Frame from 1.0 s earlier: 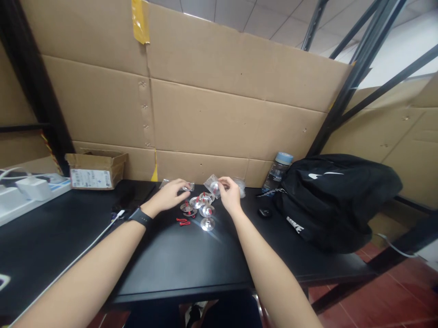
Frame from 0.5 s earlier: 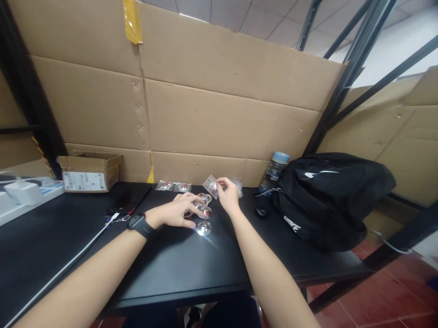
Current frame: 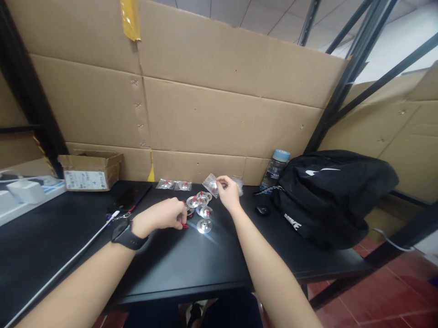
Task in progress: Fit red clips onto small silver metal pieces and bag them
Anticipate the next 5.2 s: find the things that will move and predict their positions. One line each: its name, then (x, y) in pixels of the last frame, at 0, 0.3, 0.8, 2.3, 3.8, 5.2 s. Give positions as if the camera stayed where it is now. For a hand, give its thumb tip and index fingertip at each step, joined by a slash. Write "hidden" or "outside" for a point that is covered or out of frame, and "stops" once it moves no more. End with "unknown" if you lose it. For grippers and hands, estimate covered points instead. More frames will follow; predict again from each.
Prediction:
small clear plastic bag: (211, 185) (211, 185) (205, 186) (198, 184) (223, 182) (197, 188)
bunch of red clips: (185, 226) (182, 235) stops
left hand: (180, 228)/(185, 227) (194, 227)/(196, 226) (205, 216)/(212, 213) (188, 186)/(188, 183) (184, 200)/(182, 203) (194, 197)/(197, 190)
right hand: (218, 182)/(216, 182) (218, 183)/(215, 182) (212, 185)/(210, 182) (208, 187)/(211, 180) (228, 180)/(232, 174) (202, 191)/(209, 176)

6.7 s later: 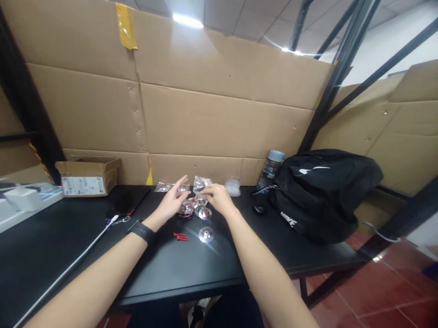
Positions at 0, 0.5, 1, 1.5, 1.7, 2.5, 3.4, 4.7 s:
small clear plastic bag: (201, 185) (231, 187) (230, 185) (229, 185) (229, 185) (229, 186) (228, 187) hidden
small clear plastic bag: (183, 188) (183, 188) (183, 188) (183, 188) (183, 188) (183, 188) (182, 190) (171, 187)
left hand: (189, 192)/(187, 178) (172, 187)/(169, 177) (171, 190)/(172, 180) (172, 191)/(174, 179) (173, 191)/(175, 180) (173, 197)/(179, 193) (179, 200)/(181, 196) (168, 188)/(170, 186)
right hand: (207, 194)/(199, 195) (232, 194)/(230, 191) (233, 190)/(230, 189) (230, 192)/(229, 188) (229, 195)/(229, 188) (233, 188)/(232, 188) (231, 185)/(230, 185) (222, 189)/(221, 181)

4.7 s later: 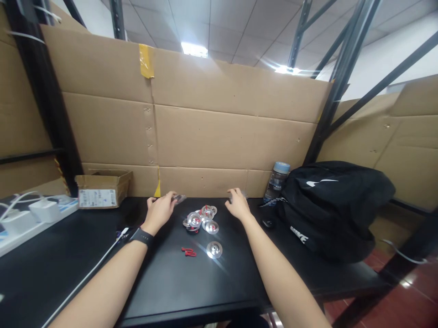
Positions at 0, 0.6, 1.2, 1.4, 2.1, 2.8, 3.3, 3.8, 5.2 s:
small clear plastic bag: (179, 199) (197, 205) (207, 201) (207, 201) (211, 193) (201, 195) stops
left hand: (175, 200)/(177, 197) (197, 207)/(198, 200) (196, 214)/(197, 204) (197, 213)/(198, 208) (200, 207)/(201, 198) (199, 207)/(202, 200) (192, 204)/(192, 184) (200, 206)/(202, 204) (200, 211)/(199, 192)
right hand: (229, 201)/(227, 192) (202, 204)/(200, 203) (213, 197)/(211, 199) (213, 195)/(212, 197) (220, 188)/(218, 189) (209, 195)/(212, 186) (205, 205)/(202, 190) (209, 201)/(201, 196) (204, 212)/(201, 200)

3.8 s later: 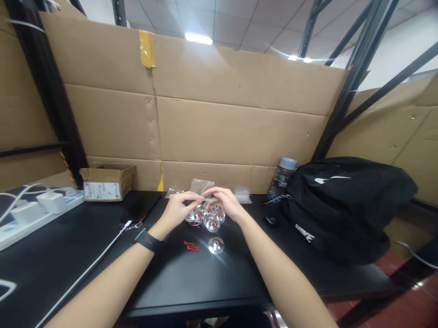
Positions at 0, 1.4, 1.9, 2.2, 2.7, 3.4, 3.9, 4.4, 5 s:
small clear plastic bag: (202, 189) (201, 191) (199, 187) (201, 189) (217, 188) (240, 194) stops
left hand: (202, 201)/(205, 200) (203, 207)/(202, 188) (197, 202)/(196, 181) (199, 206)/(199, 183) (198, 205)/(205, 191) (198, 207)/(206, 196) (199, 208)/(206, 197) (202, 207)/(207, 199) (200, 208)/(205, 204)
right hand: (212, 196)/(204, 192) (207, 207)/(203, 195) (204, 204)/(202, 195) (206, 200)/(202, 197) (217, 200)/(210, 199) (244, 199)/(240, 198) (238, 197)/(237, 196) (244, 201)/(238, 191) (242, 201)/(237, 194)

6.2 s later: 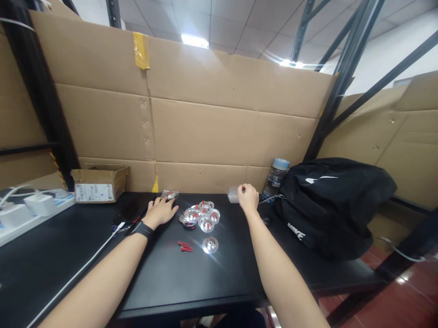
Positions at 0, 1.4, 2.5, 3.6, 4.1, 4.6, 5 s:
small clear plastic bag: (170, 195) (171, 201) (205, 199) (207, 191) (202, 193) (196, 192) (198, 194)
left hand: (177, 205)/(175, 200) (166, 203)/(171, 195) (195, 210)/(198, 198) (196, 206)/(196, 206) (198, 206)/(195, 205) (197, 206)/(198, 196) (195, 201)/(196, 198)
right hand: (241, 187)/(240, 191) (238, 187)/(235, 192) (210, 192)/(210, 194) (216, 185)/(214, 186) (210, 189)/(209, 183) (206, 197)/(210, 184) (204, 203)/(202, 202)

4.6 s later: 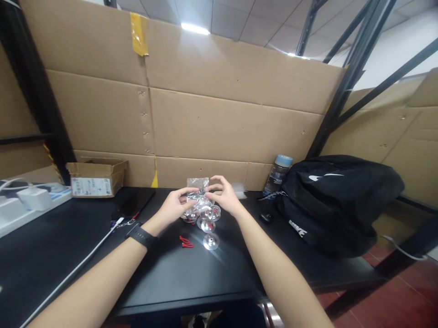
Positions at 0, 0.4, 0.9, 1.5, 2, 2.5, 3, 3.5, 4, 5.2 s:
small clear plastic bag: (198, 188) (199, 190) (200, 191) (192, 189) (203, 187) (236, 189) stops
left hand: (198, 202)/(199, 191) (196, 197)/(197, 194) (195, 198)/(195, 196) (192, 197)/(183, 189) (192, 194)/(188, 189) (189, 193)/(187, 189) (190, 195)/(189, 189) (190, 195)/(189, 189) (188, 194)/(187, 185) (190, 195)/(190, 187)
right hand: (207, 193)/(211, 180) (206, 199)/(203, 198) (207, 197)/(205, 195) (191, 211)/(191, 200) (209, 198)/(202, 196) (243, 196)/(236, 195) (234, 198)/(236, 194) (231, 197)/(235, 191) (238, 193)/(236, 182) (239, 197)/(233, 183)

